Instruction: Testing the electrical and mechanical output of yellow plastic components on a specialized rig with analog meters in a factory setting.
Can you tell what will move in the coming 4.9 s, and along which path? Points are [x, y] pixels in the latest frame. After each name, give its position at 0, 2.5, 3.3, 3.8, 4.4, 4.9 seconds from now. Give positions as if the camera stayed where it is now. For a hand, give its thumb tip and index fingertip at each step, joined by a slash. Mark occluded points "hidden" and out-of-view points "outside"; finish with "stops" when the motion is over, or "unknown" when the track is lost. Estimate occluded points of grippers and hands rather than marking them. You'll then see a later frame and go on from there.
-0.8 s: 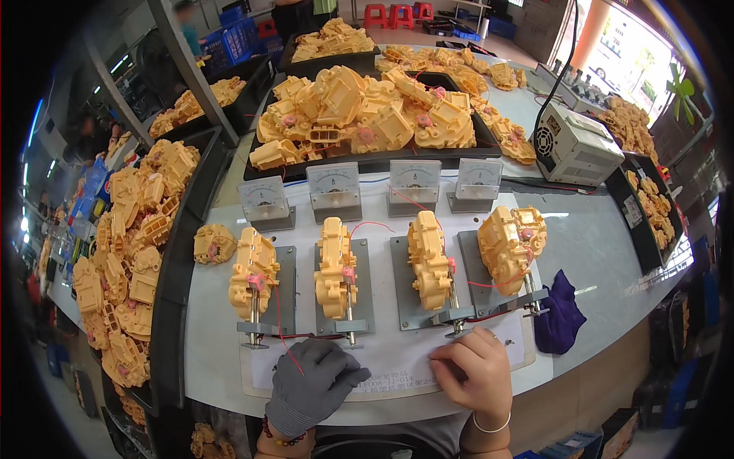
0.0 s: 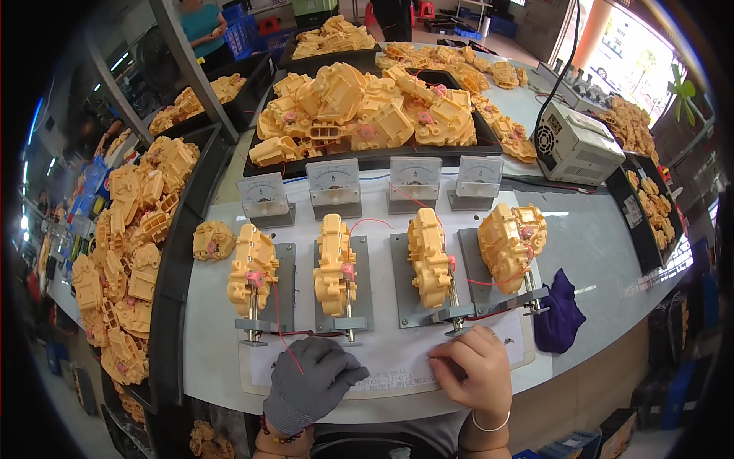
left hand: [363, 375]/[347, 366] [360, 378]/[347, 368] [355, 378]/[347, 368] [350, 379]/[346, 367] [339, 382]/[336, 372] [270, 371]/[266, 365]

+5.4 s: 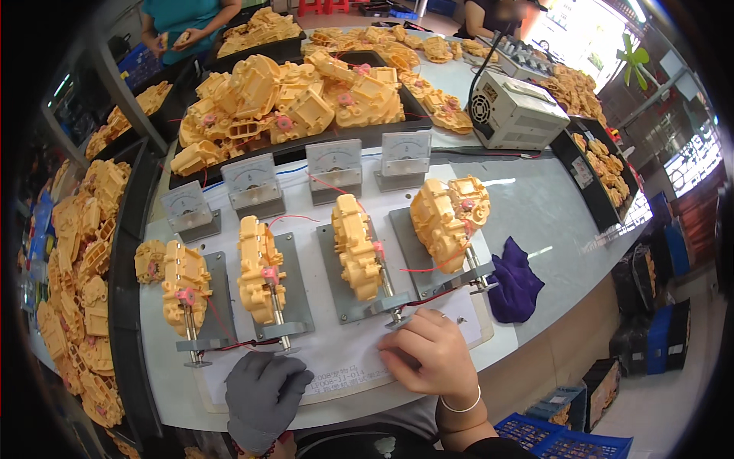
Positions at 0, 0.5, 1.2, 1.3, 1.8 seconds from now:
left hand: [311, 380]/[301, 373] [305, 381]/[297, 371] [276, 436]/[264, 421] [276, 433]/[264, 417] [291, 391]/[277, 384]

